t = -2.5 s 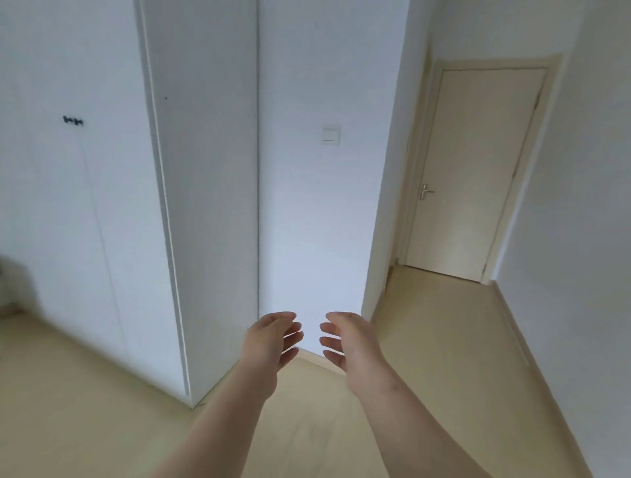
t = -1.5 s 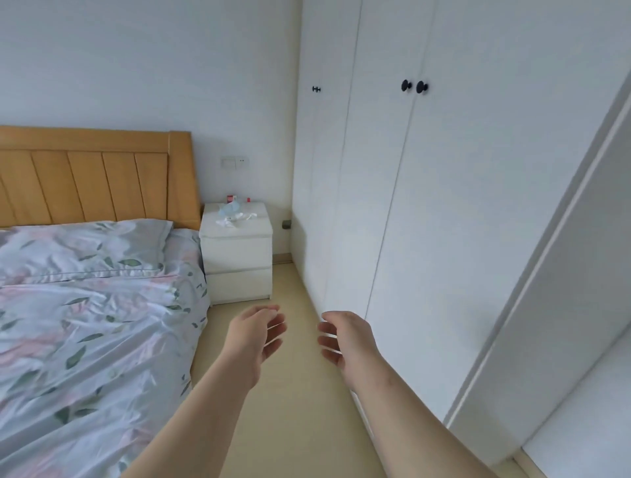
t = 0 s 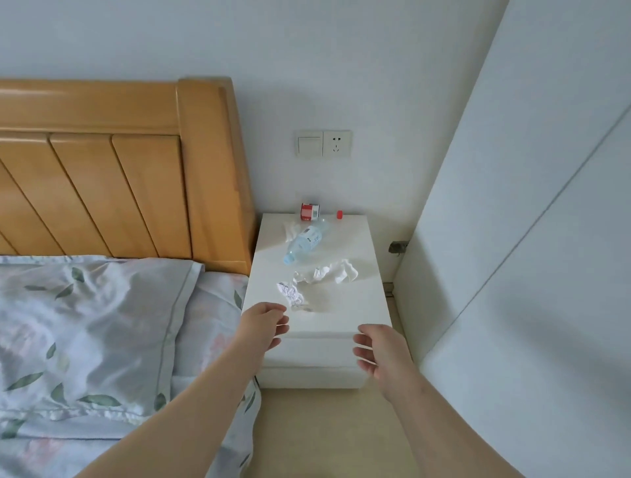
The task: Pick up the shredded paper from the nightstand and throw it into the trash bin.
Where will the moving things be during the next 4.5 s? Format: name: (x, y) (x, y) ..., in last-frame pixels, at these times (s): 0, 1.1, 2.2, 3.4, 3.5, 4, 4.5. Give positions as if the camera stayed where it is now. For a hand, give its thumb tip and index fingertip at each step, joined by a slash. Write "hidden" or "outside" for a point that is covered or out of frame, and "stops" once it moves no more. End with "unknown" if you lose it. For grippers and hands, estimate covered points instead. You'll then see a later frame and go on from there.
crumpled white paper scraps: (315, 277) (313, 274) (314, 284) (327, 249) (327, 241) (332, 231) (331, 238)
left hand: (276, 313)/(286, 309) (297, 277)/(288, 271) (286, 277)/(288, 277) (324, 236)/(331, 235) (326, 227)/(330, 228) (310, 215)/(311, 214) (290, 233)/(298, 226)
right hand: (362, 331)/(359, 330) (349, 256)/(345, 255) (341, 273)/(337, 260) (328, 226)/(321, 230) (330, 218)/(317, 223) (330, 221)/(329, 217) (326, 229)/(327, 228)

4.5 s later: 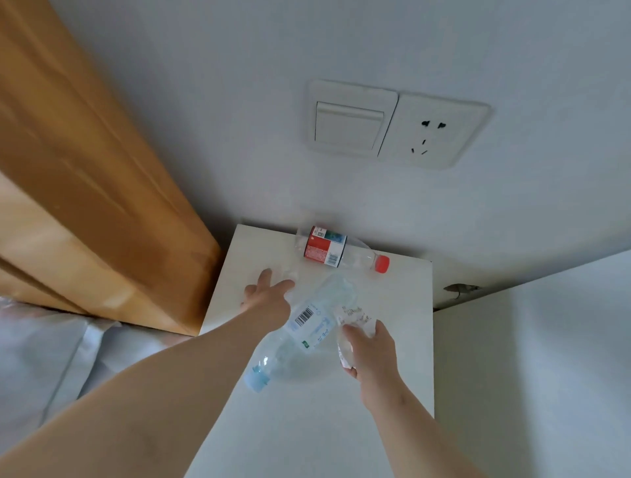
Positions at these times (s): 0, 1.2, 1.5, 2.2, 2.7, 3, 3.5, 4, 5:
crumpled white paper scraps: (354, 327) outside hidden hidden hidden hidden hidden hidden hidden
left hand: (275, 300)/(296, 276) outside unknown
right hand: (347, 333)/(349, 332) outside unknown

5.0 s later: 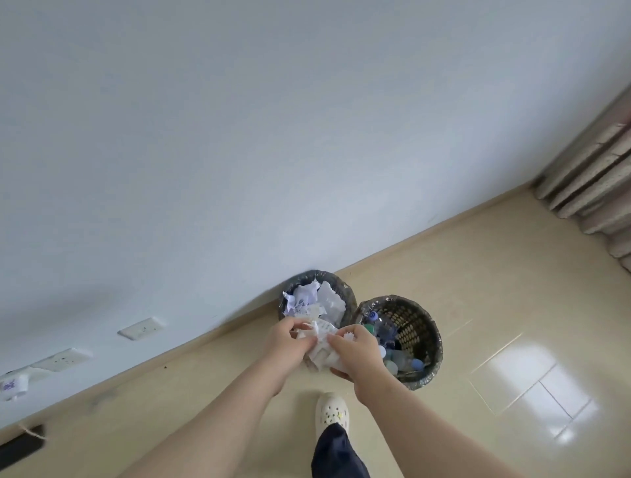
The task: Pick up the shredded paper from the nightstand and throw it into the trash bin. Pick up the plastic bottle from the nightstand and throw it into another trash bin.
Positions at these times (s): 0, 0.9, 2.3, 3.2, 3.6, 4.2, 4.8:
crumpled white paper scraps: (321, 343) (315, 308) hidden hidden hidden hidden hidden
left hand: (313, 336)/(315, 320) (310, 301)/(304, 293) (8, 196)/(5, 182) unknown
right hand: (332, 333)/(335, 337) (320, 295)/(327, 290) (87, 168)/(76, 169) unknown

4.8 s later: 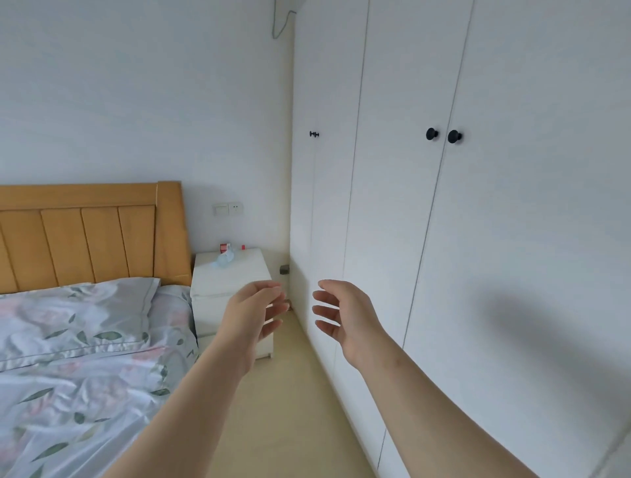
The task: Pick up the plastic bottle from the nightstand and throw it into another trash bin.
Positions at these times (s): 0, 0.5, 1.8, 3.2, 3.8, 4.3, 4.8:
clear plastic bottle with light blue cap: (225, 258) (225, 258) (225, 258) (222, 257) (210, 249) (205, 248) (171, 287)
clear plastic bottle with red cap and label: (230, 247) (230, 247) (230, 247) (229, 248) (228, 244) (220, 243) (177, 278)
left hand: (274, 290)/(282, 284) (238, 249)/(242, 246) (204, 237)/(205, 238) (219, 265)/(214, 266) (216, 255)/(217, 258) (209, 253)/(213, 258) (177, 294)/(183, 301)
right hand: (322, 286)/(319, 288) (271, 248)/(268, 249) (228, 236)/(226, 238) (241, 246)/(242, 247) (233, 246)/(236, 247) (226, 240)/(230, 241) (185, 270)/(191, 267)

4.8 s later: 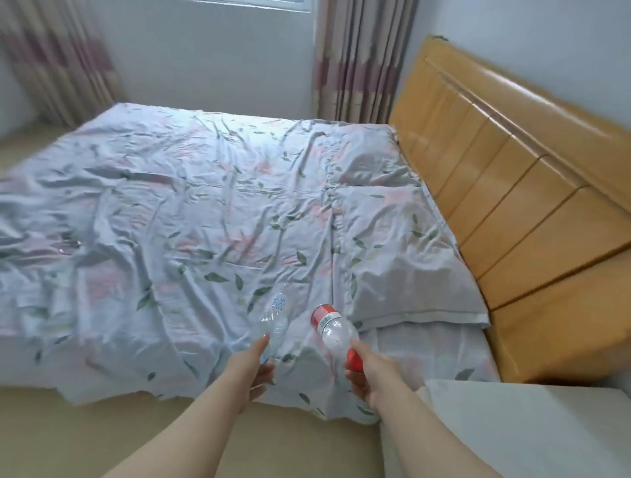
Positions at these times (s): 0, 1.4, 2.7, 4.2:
clear plastic bottle with light blue cap: (274, 320) outside outside outside
clear plastic bottle with red cap and label: (335, 332) outside outside outside
left hand: (268, 335)/(272, 352) outside outside outside
right hand: (346, 343)/(350, 355) outside outside outside

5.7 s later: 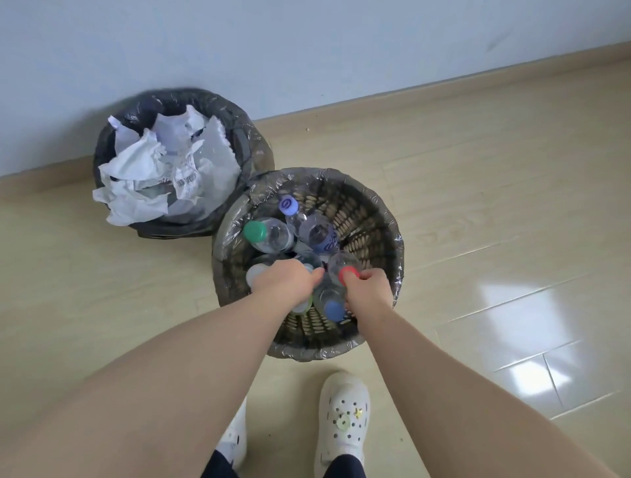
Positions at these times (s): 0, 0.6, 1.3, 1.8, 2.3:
lattice waste basket with dark liner: (309, 262) (309, 262) (311, 262) (345, 144) (337, 111)
left hand: (318, 263)/(292, 275) (271, 259)/(263, 262) (249, 314)/(253, 314) (312, 199)/(305, 198) (282, 182)/(280, 185)
right hand: (343, 268)/(350, 274) (346, 273)/(341, 276) (327, 340)/(326, 339) (368, 219)/(373, 204) (347, 195)/(350, 192)

